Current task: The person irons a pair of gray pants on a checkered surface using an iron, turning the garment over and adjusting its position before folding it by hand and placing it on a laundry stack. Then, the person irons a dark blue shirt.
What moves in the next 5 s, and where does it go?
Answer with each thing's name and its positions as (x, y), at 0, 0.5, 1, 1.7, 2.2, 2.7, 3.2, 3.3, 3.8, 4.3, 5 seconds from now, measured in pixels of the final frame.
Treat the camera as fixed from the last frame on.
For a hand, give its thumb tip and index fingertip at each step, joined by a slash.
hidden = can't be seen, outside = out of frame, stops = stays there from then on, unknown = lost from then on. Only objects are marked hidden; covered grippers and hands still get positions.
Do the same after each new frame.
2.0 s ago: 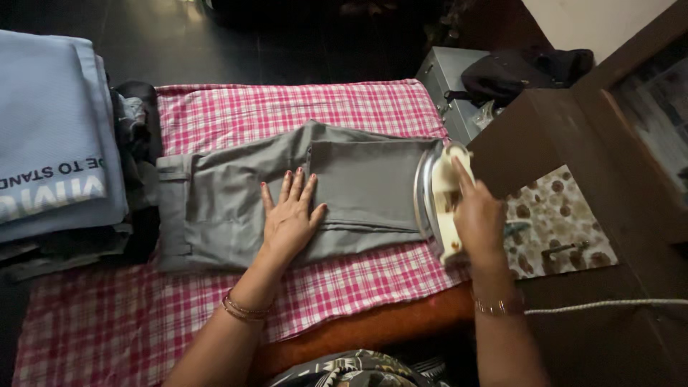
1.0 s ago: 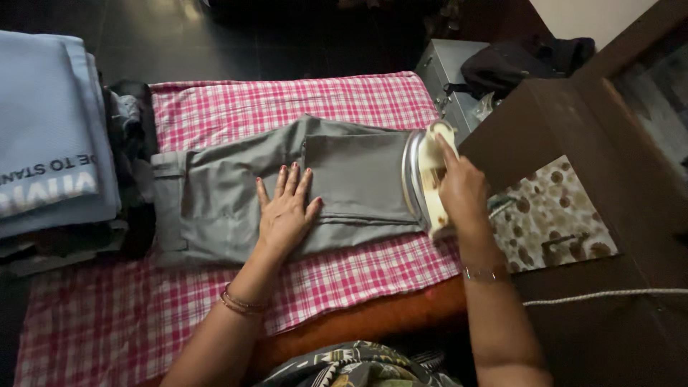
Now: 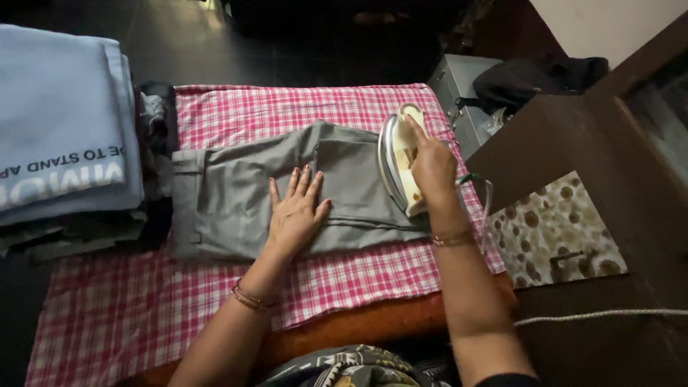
cream clothes iron: (403, 162) (397, 223) (371, 161) (352, 167) (380, 219) (364, 155) (400, 225) (397, 211) (389, 178) (411, 204) (431, 224)
right hand: (423, 153)/(410, 116) (416, 216)/(399, 182) (393, 152)/(372, 116) (370, 154)/(352, 119) (403, 218)/(382, 179) (382, 145)/(365, 108) (421, 219)/(403, 180) (421, 206)/(402, 166) (409, 167)/(392, 131) (431, 200)/(419, 161) (460, 223)/(443, 184)

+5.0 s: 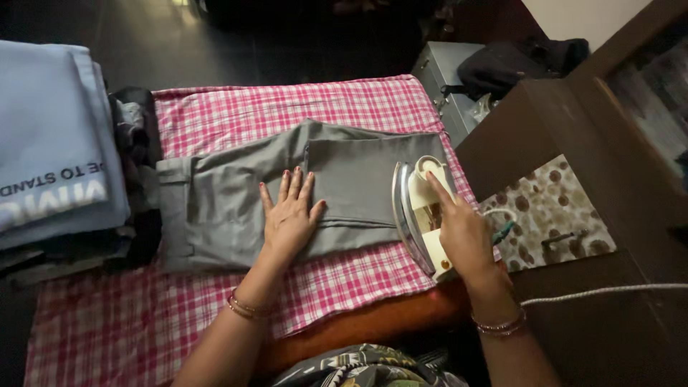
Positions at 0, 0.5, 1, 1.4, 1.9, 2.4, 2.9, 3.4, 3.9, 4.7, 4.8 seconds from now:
cream clothes iron: (425, 217) (406, 146) (442, 212) (436, 147) (429, 213) (406, 162) (386, 186) (373, 188) (348, 171) (348, 191) (338, 176)
right hand: (452, 214)/(434, 177) (425, 139)/(412, 100) (469, 212)/(456, 170) (451, 142)/(447, 101) (453, 208)/(436, 169) (425, 149)/(410, 113) (406, 178)/(389, 144) (394, 183)/(370, 145) (362, 159)/(345, 128) (364, 187)/(340, 151) (350, 166)/(330, 134)

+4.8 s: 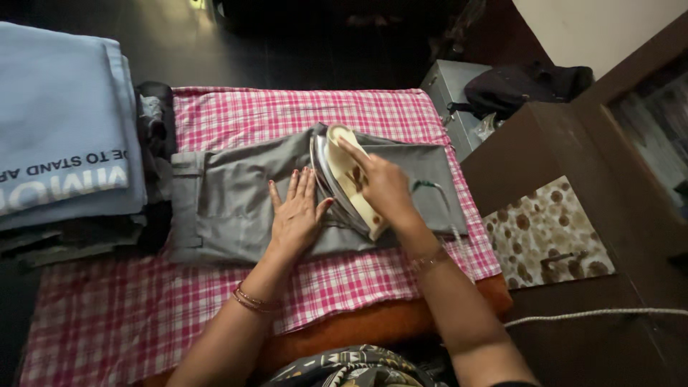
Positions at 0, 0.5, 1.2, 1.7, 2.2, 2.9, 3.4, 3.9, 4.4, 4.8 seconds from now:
cream clothes iron: (346, 182) (375, 219) (369, 177) (398, 197) (399, 186) (412, 156) (442, 222) (437, 156) (447, 233) (379, 223)
left hand: (331, 199)/(310, 169) (331, 206)/(314, 172) (330, 204)/(322, 176) (331, 205)/(323, 176) (329, 205)/(321, 177) (328, 205)/(321, 176) (331, 208)/(322, 179) (328, 205)/(321, 177) (329, 206)/(322, 178) (315, 191)/(313, 170)
right hand: (357, 172)/(341, 140) (398, 219)/(376, 179) (388, 170)/(371, 135) (423, 193)/(404, 156) (420, 180)/(407, 144) (433, 154)/(420, 113) (470, 217)/(456, 178) (462, 155)/(467, 106) (480, 231)/(474, 208) (393, 218)/(395, 199)

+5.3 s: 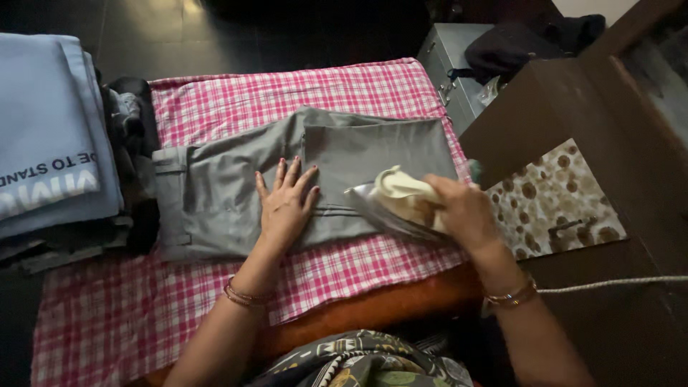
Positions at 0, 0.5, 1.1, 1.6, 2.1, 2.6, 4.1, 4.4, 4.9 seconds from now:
cream clothes iron: (402, 205) (366, 160) (432, 126) (456, 187) (429, 147) (406, 192) (359, 201) (368, 188) (371, 179)
left hand: (316, 189)/(313, 167) (320, 186)/(312, 159) (320, 187)/(311, 159) (321, 188)/(312, 161) (316, 185)/(309, 161) (322, 187)/(310, 162) (298, 175)/(288, 145) (314, 182)/(317, 180) (319, 186)/(315, 191)
right hand: (416, 197)/(424, 182) (388, 147)/(389, 132) (463, 104)/(458, 96) (491, 178)/(489, 157) (460, 132)/(453, 121) (428, 174)/(424, 162) (380, 194)/(381, 174) (388, 174)/(395, 156) (395, 167)/(393, 148)

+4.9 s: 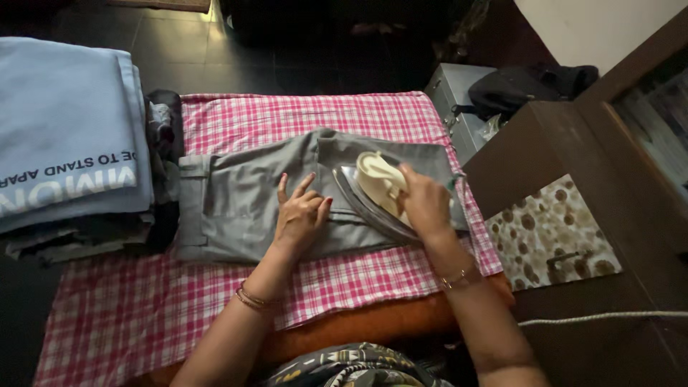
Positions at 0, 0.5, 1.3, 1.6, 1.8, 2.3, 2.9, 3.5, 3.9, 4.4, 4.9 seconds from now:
cream clothes iron: (378, 197) (370, 160) (385, 191) (379, 162) (393, 185) (404, 179) (430, 216) (424, 174) (442, 208) (435, 181) (414, 191)
left hand: (329, 200)/(325, 205) (332, 197)/(325, 207) (336, 204)/(333, 188) stops
right hand: (401, 187)/(400, 169) (393, 142)/(395, 129) (418, 189)/(399, 148) (401, 150)/(377, 118) (411, 175)/(394, 143) (426, 172)/(412, 137) (458, 212)/(441, 172) (440, 163)/(430, 130) (469, 203)/(455, 165) (456, 171)/(442, 136) (436, 180)/(420, 147)

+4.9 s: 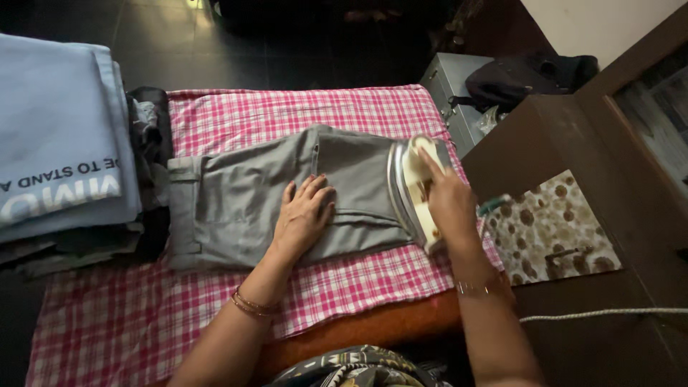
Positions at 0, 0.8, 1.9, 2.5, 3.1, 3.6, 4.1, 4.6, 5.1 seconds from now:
cream clothes iron: (415, 192) (388, 209) (349, 168) (379, 226) (368, 172) (394, 194) (404, 195) (413, 180) (433, 204)
left hand: (331, 205)/(331, 189) (331, 206)/(330, 189) (327, 201)/(322, 183) (327, 205)/(323, 183) (331, 202)/(326, 177) stops
right hand: (438, 181)/(420, 148) (416, 205)/(392, 170) (368, 158)/(348, 122) (405, 223)/(382, 182) (390, 165)/(371, 131) (420, 189)/(405, 152) (425, 191)/(413, 155) (433, 174)/(422, 135) (460, 202)/(446, 165)

